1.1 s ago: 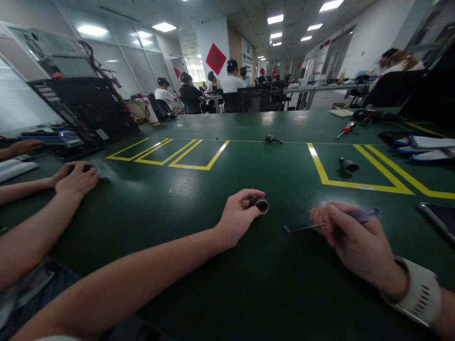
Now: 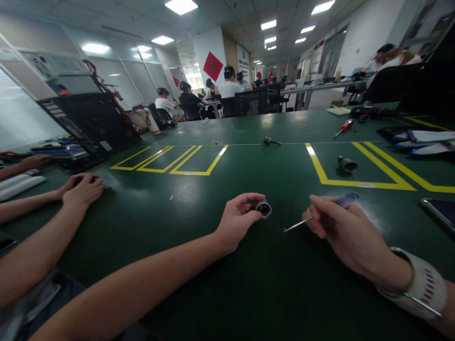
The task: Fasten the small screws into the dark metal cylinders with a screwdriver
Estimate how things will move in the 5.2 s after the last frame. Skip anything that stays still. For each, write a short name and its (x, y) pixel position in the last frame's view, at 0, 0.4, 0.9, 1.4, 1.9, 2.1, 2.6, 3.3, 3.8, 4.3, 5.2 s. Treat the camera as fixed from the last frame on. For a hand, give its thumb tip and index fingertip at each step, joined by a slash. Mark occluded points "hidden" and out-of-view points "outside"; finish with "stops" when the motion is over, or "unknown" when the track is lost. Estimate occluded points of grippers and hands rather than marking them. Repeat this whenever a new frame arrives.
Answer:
dark metal cylinder: (262, 208) (264, 208) (263, 211) (262, 212) (262, 209) (262, 209) (264, 208) (265, 213) (265, 214) (255, 199) (258, 171)
purple-handled screwdriver: (327, 209) (306, 238) (294, 250) (301, 249) (326, 219) (321, 220) (297, 257) (295, 253) (293, 253) (292, 257) (293, 249)
left hand: (265, 215)/(266, 198) (265, 217)/(265, 200) (264, 214)/(264, 204) (264, 213)/(264, 203) (266, 214)/(265, 201) (266, 215)/(266, 200) (266, 215)/(267, 198) (265, 214)/(271, 204) (264, 213)/(272, 207) (259, 202)/(258, 189) (262, 179)/(261, 165)
right hand: (312, 198)/(316, 223) (289, 234)/(283, 245) (281, 245)/(276, 255) (289, 245)/(284, 255) (306, 206)/(314, 234) (299, 212)/(312, 240) (286, 255)/(283, 259) (282, 248)/(275, 250) (282, 247)/(276, 250) (282, 254)/(276, 259) (287, 250)/(277, 253)

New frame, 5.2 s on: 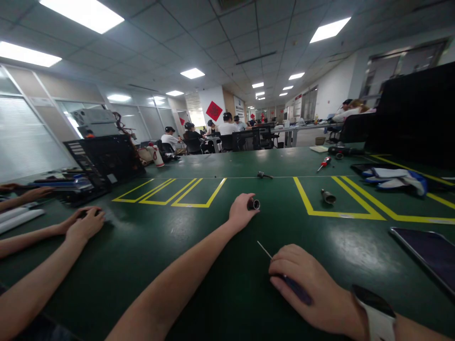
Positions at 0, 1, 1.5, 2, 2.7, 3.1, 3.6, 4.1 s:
dark metal cylinder: (254, 204) (270, 235) stops
purple-handled screwdriver: (284, 276) (304, 242) (303, 247) (298, 237) (295, 237) (299, 242) (298, 240) (298, 238)
left hand: (258, 211)/(256, 198) (279, 242)/(274, 240) (277, 239)/(273, 236) (279, 239)/(274, 237) (273, 237)/(273, 237) stops
right hand: (279, 277)/(271, 280) (292, 240)/(292, 251) (292, 239)/(291, 250) (296, 232)/(294, 240) (295, 231)/(293, 239) (293, 235)/(292, 246) (294, 233)/(291, 242) (296, 229)/(295, 236)

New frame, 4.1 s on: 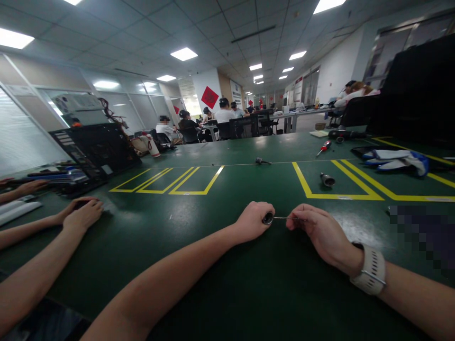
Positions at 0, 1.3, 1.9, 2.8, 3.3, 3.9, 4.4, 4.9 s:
dark metal cylinder: (268, 218) (264, 215) (265, 219) (266, 217) (251, 197) (253, 195) (266, 212) (265, 212)
purple-handled screwdriver: (296, 220) (295, 223) (293, 221) (293, 220) (282, 241) (277, 199) (296, 214) (294, 212)
left hand: (271, 221)/(272, 220) (274, 223)/(270, 218) (269, 222)/(269, 221) (268, 221)/(269, 219) (255, 201)/(252, 198) (259, 202)/(257, 196) (272, 217)/(269, 216) (273, 217)/(269, 214)
right hand: (294, 211)/(292, 218) (288, 219)/(285, 228) (290, 213)/(288, 221) (291, 212)/(290, 221) (285, 265)/(280, 258) (270, 201)/(269, 207) (283, 205)/(286, 222) (288, 198)/(286, 214)

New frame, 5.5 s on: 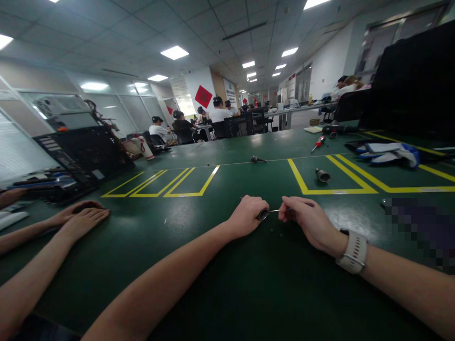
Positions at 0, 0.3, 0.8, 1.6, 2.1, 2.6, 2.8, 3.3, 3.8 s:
dark metal cylinder: (263, 214) (262, 211) (258, 206) (249, 197) (234, 190) (241, 191) (247, 196) (239, 188) (257, 220)
purple-handled screwdriver: (290, 209) (289, 208) (286, 207) (284, 206) (267, 212) (269, 191) (278, 188) (264, 233) (350, 251)
left hand: (265, 215)/(265, 216) (270, 217)/(265, 214) (264, 209)/(263, 208) (251, 200)/(251, 198) (239, 190)/(237, 189) (249, 192)/(242, 190) (258, 198)/(249, 194) (255, 187)/(248, 186) (266, 226)/(264, 208)
right hand: (282, 198)/(283, 214) (283, 195)/(283, 210) (284, 194)/(280, 206) (274, 207)/(274, 211) (262, 226)/(264, 224) (263, 195)/(262, 196) (272, 191)/(266, 189) (266, 241)/(257, 243) (328, 256)/(312, 251)

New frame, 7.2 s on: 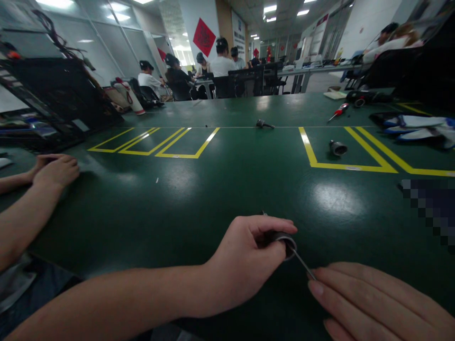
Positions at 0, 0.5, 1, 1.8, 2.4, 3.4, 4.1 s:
dark metal cylinder: (285, 245) (287, 245) (279, 226) (281, 225) (282, 231) (280, 232) (272, 212)
purple-handled screwdriver: hidden hidden (365, 233) (370, 264) (347, 297) (346, 297) (350, 258)
small dark screw: (296, 248) (296, 248) (296, 248) (294, 235) hidden hidden hidden
left hand: (288, 245)/(302, 233) (289, 246)/(305, 235) (283, 238)/(285, 212) (286, 236)/(280, 211) (291, 238)/(280, 219) (287, 234)/(277, 221) (281, 222)/(271, 201)

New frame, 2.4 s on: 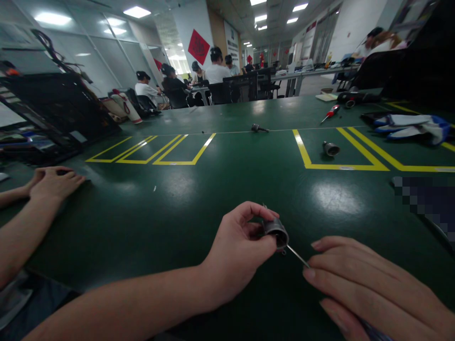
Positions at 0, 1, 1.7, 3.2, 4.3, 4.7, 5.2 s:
dark metal cylinder: (277, 234) (275, 235) (267, 216) (280, 238) (280, 240) (247, 190) (236, 161)
purple-handled screwdriver: (338, 296) (337, 297) (341, 258) (329, 295) (325, 295) (326, 264) (266, 162)
left hand: (285, 241)/(274, 223) (282, 237)/(272, 225) (275, 225)/(266, 205) (275, 235)/(297, 226) (274, 236)/(297, 230) (254, 201)/(252, 176) (247, 167)/(242, 156)
right hand: (328, 292)/(305, 286) (335, 293)/(311, 290) (315, 252)/(310, 267) (323, 295)/(295, 285) (318, 295)/(295, 281) (322, 273)/(305, 261) (257, 159)/(253, 162)

